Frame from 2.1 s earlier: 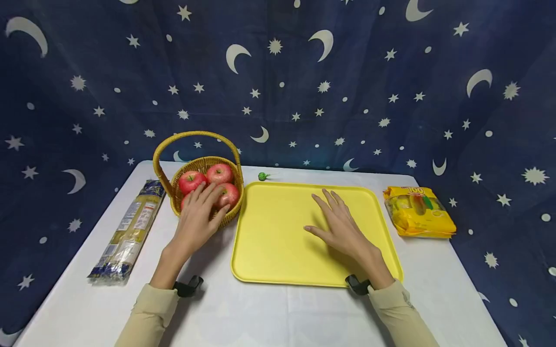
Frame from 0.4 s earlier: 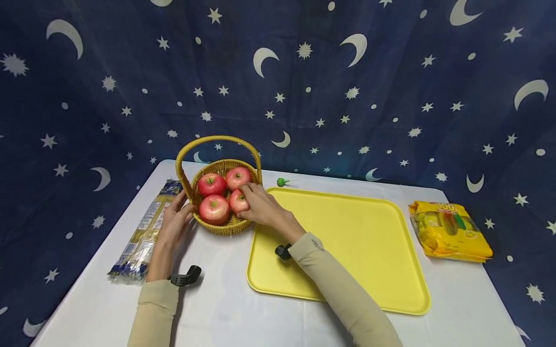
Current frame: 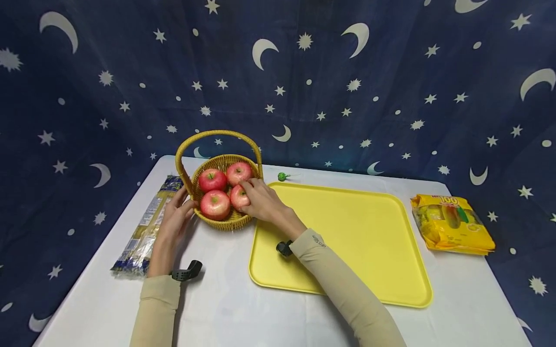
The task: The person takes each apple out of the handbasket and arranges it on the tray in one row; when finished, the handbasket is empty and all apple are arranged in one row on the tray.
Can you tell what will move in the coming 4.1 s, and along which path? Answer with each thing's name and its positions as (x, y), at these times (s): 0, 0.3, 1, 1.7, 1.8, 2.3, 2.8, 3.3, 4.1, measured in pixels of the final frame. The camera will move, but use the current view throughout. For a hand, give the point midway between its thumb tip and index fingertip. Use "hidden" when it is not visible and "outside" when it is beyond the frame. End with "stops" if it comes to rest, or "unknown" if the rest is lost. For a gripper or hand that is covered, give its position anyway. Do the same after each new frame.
pinkish-red apple: (242, 198) (242, 197) (249, 195) (283, 207) stops
right hand: (241, 196) (240, 196) (248, 193) (282, 206) (283, 206) (280, 207) (278, 208) (264, 197) (225, 197)

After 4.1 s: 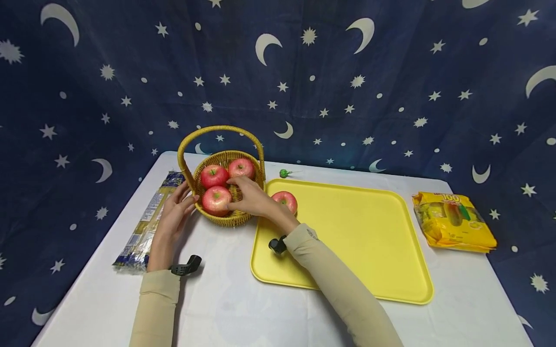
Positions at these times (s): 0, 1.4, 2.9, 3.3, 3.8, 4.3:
pinkish-red apple: (217, 200) (221, 196) (302, 198) (319, 208) (319, 212) (319, 213)
right hand: (227, 193) (220, 195) (303, 197) (320, 207) stops

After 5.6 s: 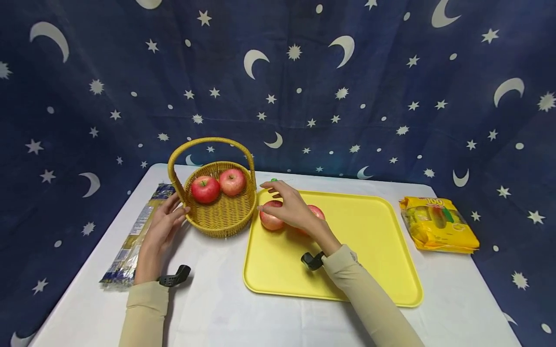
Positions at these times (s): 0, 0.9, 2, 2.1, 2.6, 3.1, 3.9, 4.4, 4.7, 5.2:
pinkish-red apple: (232, 182) (230, 183) (230, 200) (230, 201) (229, 204) (232, 205) (270, 213) (311, 207) (336, 205) (349, 216)
right hand: (261, 198) (223, 187) (225, 200) (226, 201) (226, 203) (229, 204) (265, 212) (310, 206) (337, 203) (351, 213)

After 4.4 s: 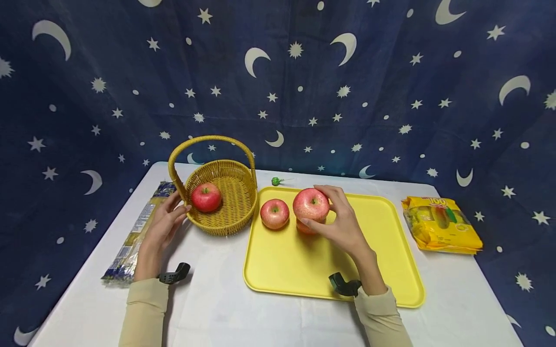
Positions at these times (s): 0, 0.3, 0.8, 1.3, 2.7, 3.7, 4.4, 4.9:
pinkish-red apple: (311, 206) (337, 205) (350, 216) (347, 223) stops
right hand: (310, 205) (338, 202) (352, 212) (349, 220) (330, 201) (243, 199) (206, 193) (205, 203)

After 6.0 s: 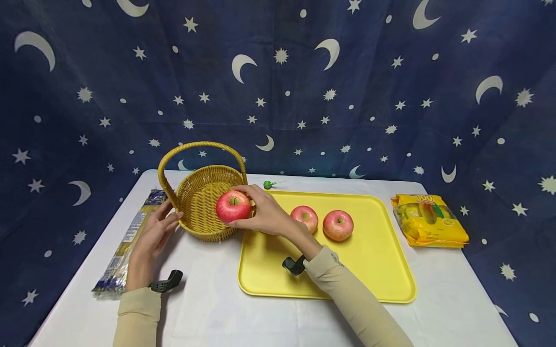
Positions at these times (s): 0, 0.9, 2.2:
deep red apple: (234, 207) (307, 204) (375, 223)
right hand: (233, 207) (308, 203) (380, 221)

